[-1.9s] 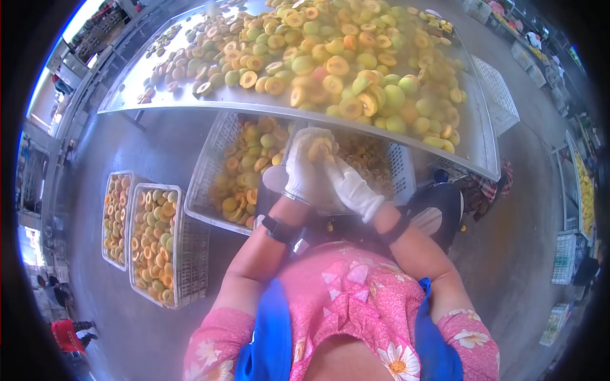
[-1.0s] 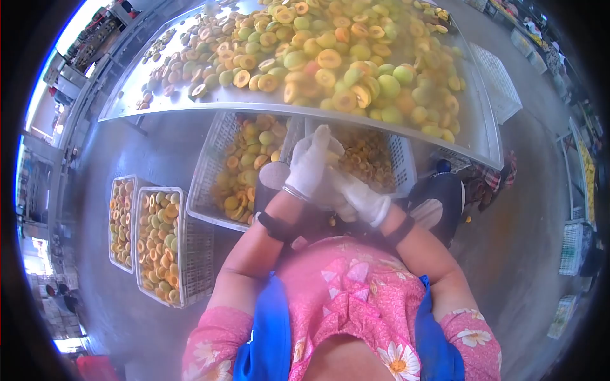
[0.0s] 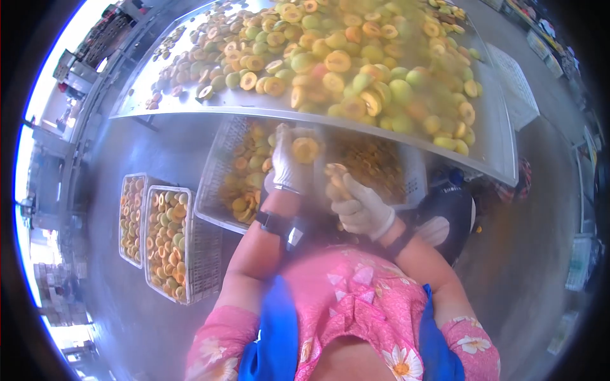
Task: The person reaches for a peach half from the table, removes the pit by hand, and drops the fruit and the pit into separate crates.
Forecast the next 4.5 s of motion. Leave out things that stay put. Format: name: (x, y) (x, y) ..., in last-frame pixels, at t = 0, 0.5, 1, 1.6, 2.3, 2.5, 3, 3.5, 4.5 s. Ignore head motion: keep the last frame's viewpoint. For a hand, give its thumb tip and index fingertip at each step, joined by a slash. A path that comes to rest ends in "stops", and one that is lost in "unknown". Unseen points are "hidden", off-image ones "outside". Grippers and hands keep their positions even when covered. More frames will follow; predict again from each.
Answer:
pitting knife with wooden handle: (337, 182) (337, 181) (336, 181) (338, 165) (335, 178) (334, 181) (331, 190) (350, 175) (347, 181)
yellow peach half: hidden hidden (284, 106) (325, 153) (329, 166) (329, 175) (325, 165) hidden hidden
left hand: (283, 126)/(303, 134) (280, 87)/(266, 73) (283, 102)/(284, 96) (317, 142)/(328, 141) (316, 141)/(334, 154) (326, 148)/(341, 164) (303, 134)/(329, 150) (294, 99)/(285, 86) (328, 136)/(325, 127)

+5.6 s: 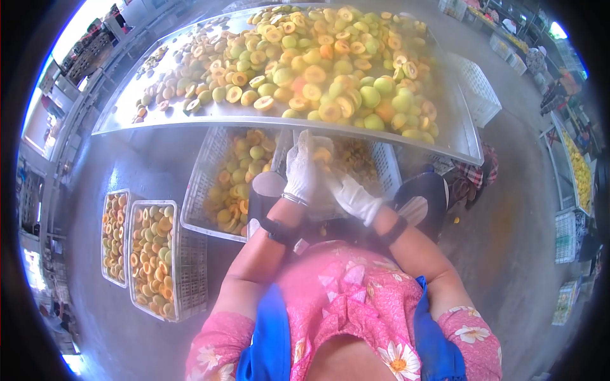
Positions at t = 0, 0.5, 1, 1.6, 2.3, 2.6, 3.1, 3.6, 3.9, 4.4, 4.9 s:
pitting knife with wooden handle: (329, 172) (330, 175) (331, 177) (335, 170) (325, 163) (320, 156) (319, 171) (324, 178) (327, 183) (334, 172) (337, 170)
yellow peach half: (321, 155) (329, 161) (300, 153) hidden hidden hidden hidden hidden hidden hidden hidden
orange peach half: hidden hidden hidden hidden (296, 138) (309, 146) (309, 157) (327, 168) (314, 156) hidden hidden
left hand: (307, 134)/(323, 144) (320, 135)/(336, 149) (281, 130)/(304, 137) (275, 103)/(255, 100) (299, 137)/(296, 128) (293, 140)/(306, 136) (285, 141)/(309, 143) (318, 138)/(333, 161) (297, 130)/(316, 143) (301, 100)/(292, 89) (304, 94)/(307, 79)
right hand: (326, 173)/(322, 167) (330, 174)/(325, 190) (340, 171)/(334, 191) (340, 162)/(329, 178) (323, 168)/(324, 167) (319, 162)/(324, 165) (316, 173)/(318, 169) (327, 182)/(323, 201) (336, 177)/(331, 194) (337, 165)/(330, 178) (342, 159)/(329, 174)

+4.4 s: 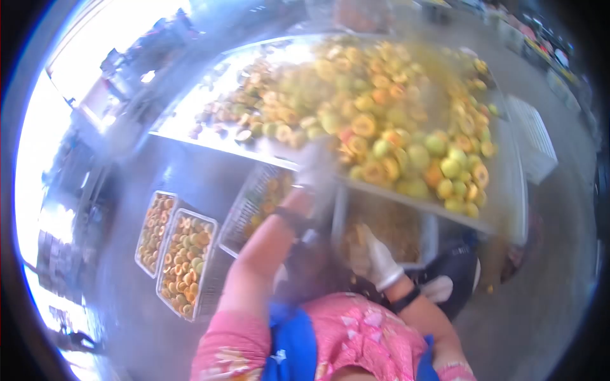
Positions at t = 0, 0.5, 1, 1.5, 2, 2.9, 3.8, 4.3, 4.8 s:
orange peach half: hidden hidden hidden (344, 194) (349, 215) (355, 238) hidden hidden hidden
left hand: (341, 154)/(334, 140) (347, 145)/(353, 128) (343, 146)/(334, 135) (345, 196)/(352, 187) (336, 207)/(356, 203) (352, 213)/(365, 233) (295, 174)/(289, 162) (346, 160)/(339, 145) (346, 152)/(333, 137)
right hand: (365, 228)/(355, 241) (370, 224)/(353, 238) (369, 229)/(356, 242) (361, 231)/(358, 235) (354, 229)/(352, 228) (350, 250)/(342, 267) (367, 230)/(353, 243) (370, 230)/(358, 243) (368, 237)/(359, 250)

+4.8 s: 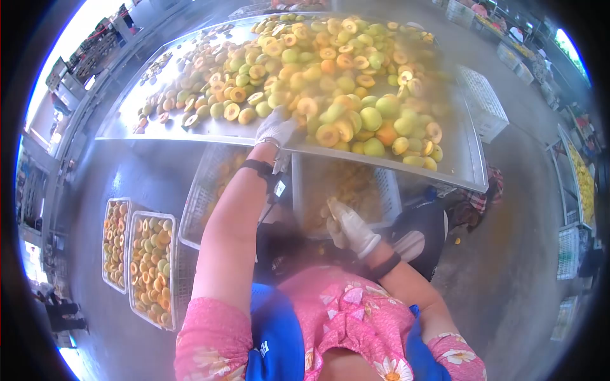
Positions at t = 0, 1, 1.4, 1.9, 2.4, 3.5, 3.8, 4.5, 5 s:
pitting knife with wooden handle: (332, 207) (336, 192) (331, 191) (331, 206) hidden (334, 197) (325, 190) (315, 196) (325, 204)
orange peach half: hidden (313, 165) (318, 182) (323, 192) (330, 203) hidden hidden hidden hidden
yellow peach half: hidden hidden hidden hidden hidden hidden (289, 141) (308, 180) (319, 193)
left hand: (298, 120)/(282, 108) (316, 159)/(318, 155) (306, 169)/(317, 166) (305, 170)/(327, 177) (325, 175)/(336, 191) (302, 135)/(300, 120) (275, 131)/(285, 131) (291, 165)/(314, 171) (315, 176)/(324, 188)
right hand: (332, 200)/(325, 215) (331, 201)/(329, 196) (329, 195)/(325, 197) (328, 209)/(327, 202) (326, 213)/(322, 232) (338, 189)/(328, 204) (326, 193)/(320, 204) (313, 201)/(320, 199) (320, 211)/(328, 206)

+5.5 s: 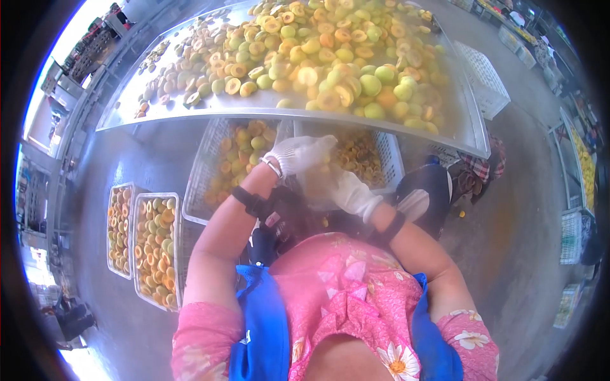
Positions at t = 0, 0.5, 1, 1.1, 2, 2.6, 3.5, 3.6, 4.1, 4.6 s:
pitting knife with wooden handle: (323, 166) (319, 169) (318, 185) (319, 187) (336, 160) (332, 160) (311, 152) (310, 155) (311, 167) (321, 161)
green-yellow peach half: (285, 104) (285, 104) (285, 104) (285, 104) (285, 104) (288, 93) (302, 145) (302, 148) (304, 155) (318, 159)
left hand: (329, 142)/(323, 151) (307, 128)/(327, 144) (322, 145)/(331, 166) (325, 146)/(334, 165) (264, 111)/(251, 107) (287, 86)/(291, 82) (292, 134)/(308, 130) (290, 133)/(306, 132) (283, 128)/(305, 138) (310, 130)/(322, 149)
right hand: (321, 177)/(324, 171) (317, 172)/(308, 183) (317, 183)/(318, 202) (319, 183)/(321, 201) (344, 149)/(332, 164) (335, 154)/(326, 169) (308, 155)/(312, 155) (306, 159)/(310, 157) (308, 170)/(307, 166) (316, 170)/(315, 186)

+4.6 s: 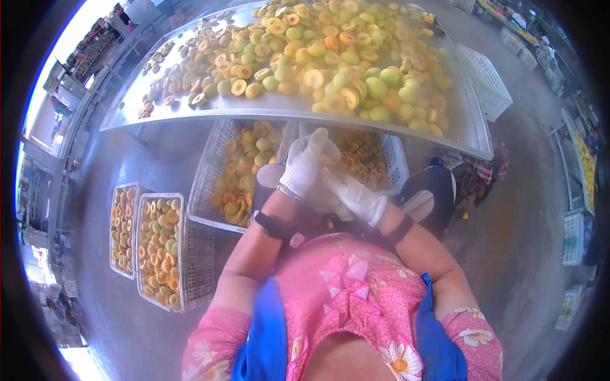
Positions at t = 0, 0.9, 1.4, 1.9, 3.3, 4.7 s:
pitting knife with wooden handle: (329, 162) (345, 152) (342, 155) (337, 154) (347, 164) (352, 146)
yellow peach half: hidden hidden hidden (309, 118) (341, 149) hidden
left hand: (319, 131)/(330, 150) (308, 87)/(296, 69) (318, 81)/(311, 69) (290, 108)/(306, 105) (332, 122)/(345, 139) (324, 106)/(309, 93)
right hand: (324, 171)/(323, 187) (349, 147)/(338, 160) (347, 146)/(336, 161) (336, 164)/(331, 158) (348, 161)/(338, 176) (355, 147)/(351, 158)

